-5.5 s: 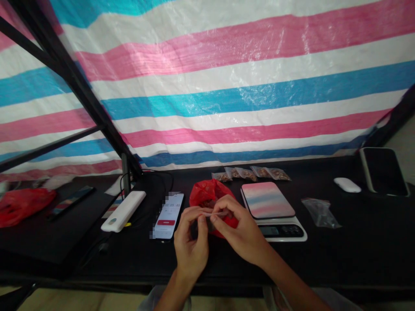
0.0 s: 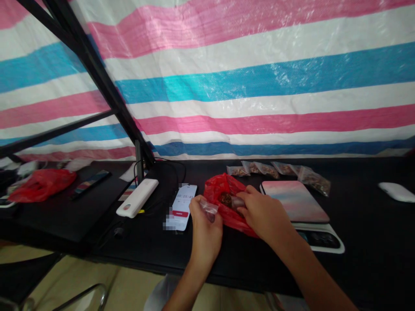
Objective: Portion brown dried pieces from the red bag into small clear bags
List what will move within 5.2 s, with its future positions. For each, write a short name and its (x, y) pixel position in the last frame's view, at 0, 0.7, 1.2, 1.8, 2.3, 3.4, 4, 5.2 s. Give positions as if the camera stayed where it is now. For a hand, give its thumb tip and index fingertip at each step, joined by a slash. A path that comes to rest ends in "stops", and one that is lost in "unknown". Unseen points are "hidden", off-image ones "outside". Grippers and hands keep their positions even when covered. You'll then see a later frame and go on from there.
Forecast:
small clear zip bag: hidden (203, 208) (203, 208) (211, 215) (206, 212) (216, 213) (212, 218) (208, 214)
red plastic bag of dried pieces: (228, 202) (231, 209) (234, 214) stops
small clear plastic scoop: (237, 203) (237, 204) (240, 208) (238, 209) (235, 206) (224, 206) (218, 212) (225, 200)
right hand: (242, 206)/(238, 199) (239, 207)/(231, 200) (251, 210)/(236, 201) (242, 213)/(238, 208) (238, 210)/(228, 203) (228, 213)/(215, 200) (228, 215)/(215, 213) (234, 205)/(218, 196)

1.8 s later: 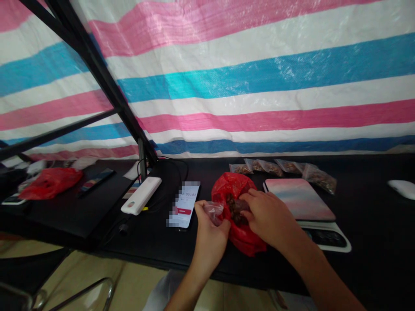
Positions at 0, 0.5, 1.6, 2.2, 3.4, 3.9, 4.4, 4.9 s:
small clear zip bag: (213, 213) (209, 210) (218, 210) (215, 216) (211, 212) (225, 226) (206, 222) (193, 217)
red plastic bag of dried pieces: (237, 212) (232, 209) (234, 210) (234, 210) (234, 210) (234, 210) (232, 211) (227, 210)
small clear plastic scoop: (241, 207) (238, 204) (227, 204) (220, 210) (228, 198) (240, 202) (239, 204) (249, 197)
left hand: (227, 220)/(211, 207) (217, 211)/(208, 205) (217, 212)/(221, 198) (223, 215)/(223, 201) (219, 205)/(215, 204) (236, 232)/(227, 222) (220, 217)/(206, 214) (208, 214)/(197, 211)
right hand: (245, 211)/(241, 206) (241, 208)/(231, 201) (231, 211)/(217, 198) (231, 213)/(218, 210) (236, 203)/(221, 194) (247, 205)/(233, 198) (238, 205)/(238, 200) (251, 199)/(247, 190)

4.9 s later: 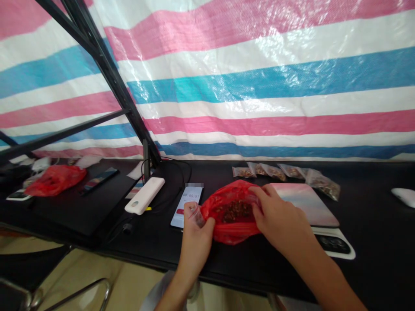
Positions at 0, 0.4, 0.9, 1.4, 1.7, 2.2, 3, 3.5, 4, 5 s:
small clear zip bag: (198, 219) (192, 215) (208, 213) (201, 209) (201, 209) (200, 207) (217, 218) (214, 215) (245, 271) (209, 215)
small clear plastic scoop: (253, 200) (251, 208) (248, 218) (244, 203) (241, 209) (239, 206) (220, 213) (239, 190) (243, 208) (249, 196)
left hand: (213, 216)/(201, 213) (212, 209)/(200, 209) (230, 212)/(216, 206) (220, 207)/(214, 198) (221, 208)/(216, 200) (220, 203)/(213, 199) (223, 216)/(222, 208) (224, 208)/(218, 207) (243, 253)/(243, 258) (218, 206)/(213, 211)
right hand: (255, 202)/(251, 193) (262, 230)/(242, 219) (263, 225)/(249, 212) (256, 211)/(241, 200) (252, 215)/(242, 203) (247, 212)/(235, 202) (233, 218)/(213, 208) (244, 196)/(231, 186) (248, 210)/(246, 210) (252, 196)/(248, 196)

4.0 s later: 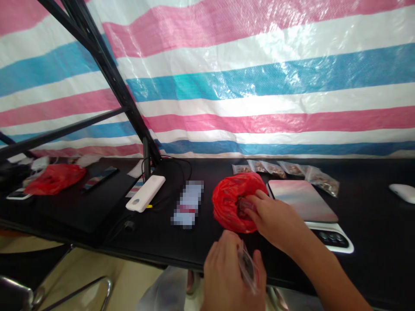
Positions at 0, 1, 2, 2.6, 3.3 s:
small clear zip bag: (246, 265) (211, 212) (216, 209) (212, 210) (219, 223)
small clear plastic scoop: (244, 205) (250, 192) (242, 206) (240, 202) (241, 203)
left hand: (245, 248)/(245, 253) (219, 202)/(214, 207) (229, 207)/(220, 206) (222, 209)/(216, 207) (223, 212)/(220, 210)
right hand: (249, 207)/(247, 207) (253, 192)/(249, 193) (250, 210)/(243, 207) (246, 207)/(241, 202) (245, 207)/(237, 201)

